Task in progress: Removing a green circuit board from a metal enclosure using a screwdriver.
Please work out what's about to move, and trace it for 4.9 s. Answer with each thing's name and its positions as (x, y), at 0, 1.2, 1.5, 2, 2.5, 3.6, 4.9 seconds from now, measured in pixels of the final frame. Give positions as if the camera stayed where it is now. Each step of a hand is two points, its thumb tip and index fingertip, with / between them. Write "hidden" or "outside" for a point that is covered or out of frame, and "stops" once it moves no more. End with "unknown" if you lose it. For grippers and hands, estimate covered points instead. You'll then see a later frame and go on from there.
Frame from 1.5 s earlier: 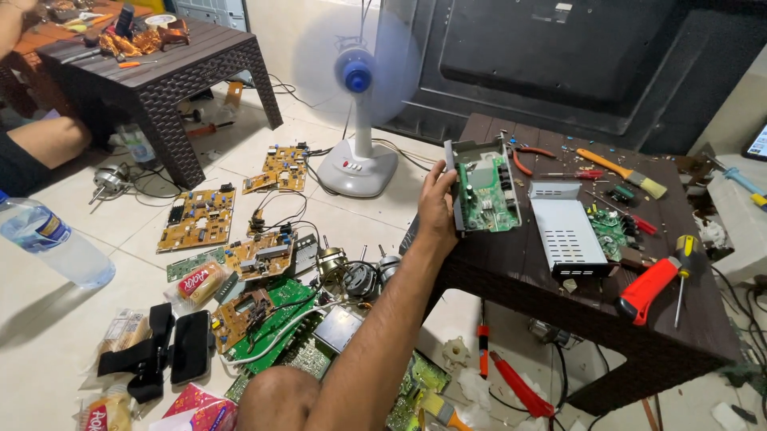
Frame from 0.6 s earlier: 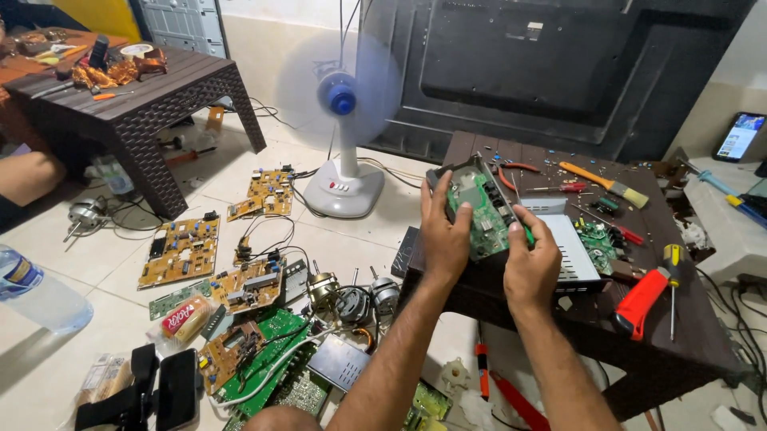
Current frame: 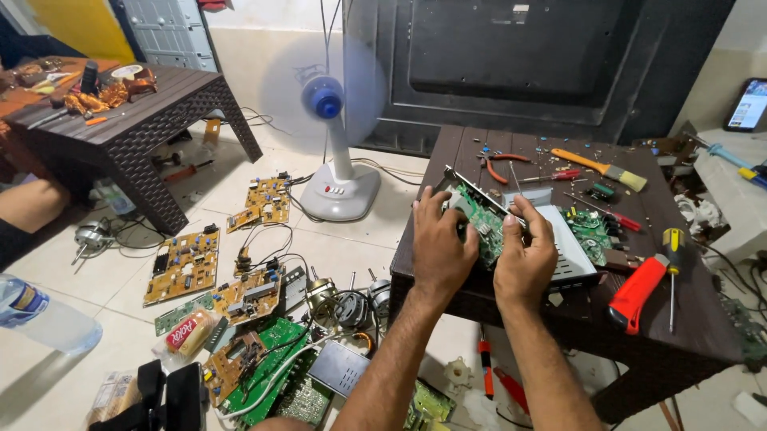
green circuit board: (482, 224) (473, 225) (469, 225) (470, 229) (479, 229) (477, 225) (463, 220)
gray metal enclosure tray: (477, 210) (461, 207) (457, 207) (458, 214) (466, 215) (467, 210) (456, 207)
green-handled screwdriver: (521, 204) (496, 203) (495, 200) (497, 212) (512, 208) (523, 201) (501, 207)
left hand: (470, 226)/(464, 222) (465, 236)/(460, 228) (464, 236)/(459, 229) (467, 237)/(454, 230) (470, 241)/(459, 233) (450, 222)/(447, 211) (439, 230)/(438, 214)
right hand: (508, 219)/(516, 198) (485, 219)/(483, 192) (479, 212)/(481, 193) (484, 217)/(486, 206) (489, 213)/(501, 197) (499, 199)/(513, 193) (458, 229)/(485, 197)

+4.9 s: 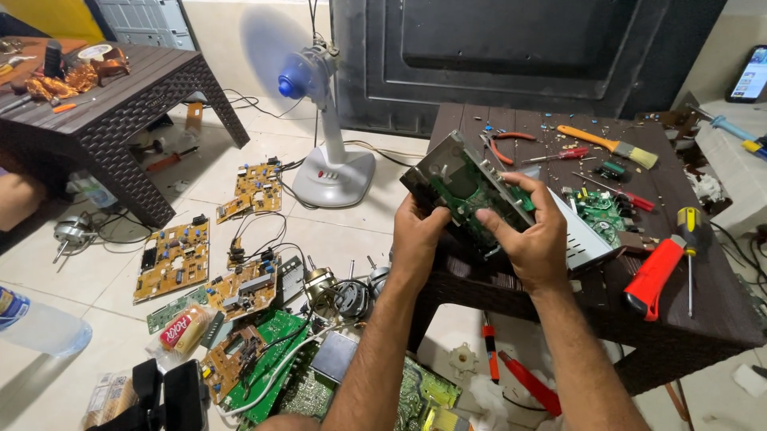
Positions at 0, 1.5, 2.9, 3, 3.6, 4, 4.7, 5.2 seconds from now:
black plastic front panel: (422, 196) (434, 206) (433, 209) (432, 209) (426, 213) stops
green-handled screwdriver: (515, 192) (570, 261) (561, 250) (560, 252) (570, 247) (572, 245) (524, 245) (528, 206)
right hand: (469, 216)/(497, 181) (552, 278)/(562, 245) (552, 253)/(564, 239) (550, 254)/(562, 240) (562, 246)/(566, 237) (566, 244)/(569, 236) (513, 248)/(525, 226) (529, 199)/(525, 200)

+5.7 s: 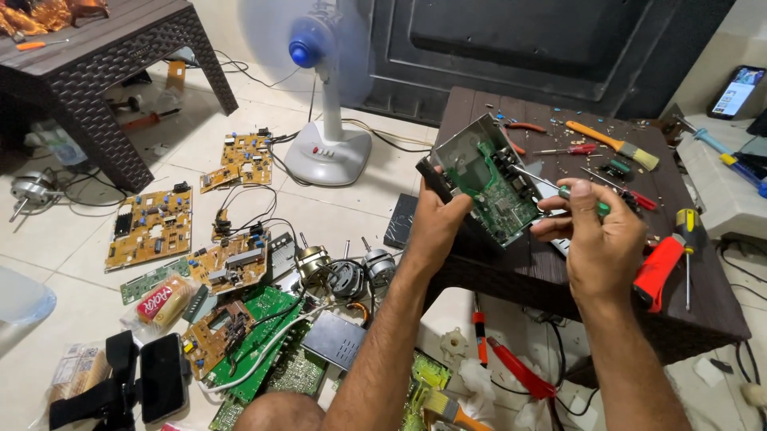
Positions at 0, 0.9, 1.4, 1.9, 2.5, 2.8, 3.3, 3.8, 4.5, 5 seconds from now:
green circuit board: (494, 192) (500, 204) (522, 211) (573, 218) (633, 297) (642, 308) (635, 322) (593, 355) (597, 352) (629, 374)
gray metal enclosure tray: (484, 178) (495, 188) (521, 191) (588, 204) (658, 286) (664, 290) (654, 306) (608, 352) (590, 331) (568, 343)
black plastic front panel: (441, 188) (446, 190) (454, 195) (466, 203) (500, 182) (513, 185) (560, 225) stops
green-handled screwdriver: (566, 193) (599, 215) hidden hidden (709, 309) (730, 314) (737, 325) (757, 337) (652, 374) (698, 364)
left hand: (466, 201)/(454, 170) (467, 205)/(465, 180) (470, 215)/(475, 178) (471, 194)/(471, 168) (500, 188)/(482, 184) (510, 197)/(489, 188) (568, 254)/(555, 233) (586, 367)/(591, 319) (618, 410)/(570, 304) (575, 387)/(571, 317)
right hand: (580, 184)/(565, 184) (549, 209)/(581, 188) (543, 149)/(550, 159) (661, 185)/(653, 209) (732, 261)/(716, 275) (763, 272)/(742, 276) (754, 280)/(726, 291) (731, 323)/(705, 294) (605, 380)/(603, 383) (666, 381)/(654, 373)

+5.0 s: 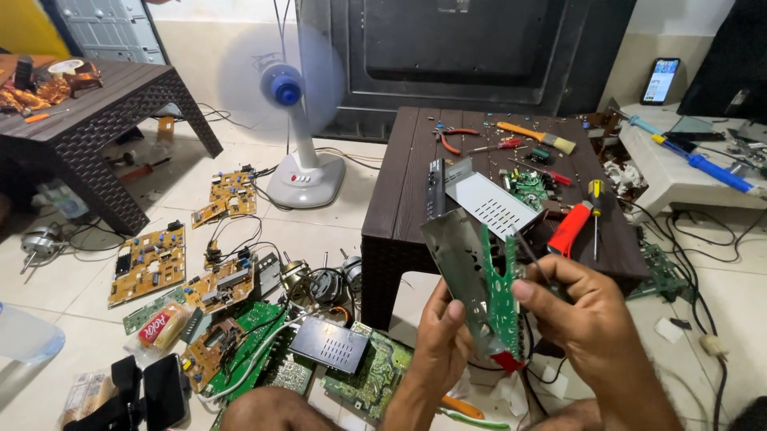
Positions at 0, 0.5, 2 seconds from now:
green circuit board: (502, 293) (555, 272) (548, 295)
gray metal enclosure tray: (465, 281) (470, 274) (401, 187)
green-handled screwdriver: (545, 275) (619, 259) (595, 282)
left hand: (461, 307)/(474, 265) (440, 282)/(475, 251) (377, 177)/(373, 198)
right hand: (524, 292)/(521, 290) (599, 271)/(593, 270) (576, 291)/(575, 293)

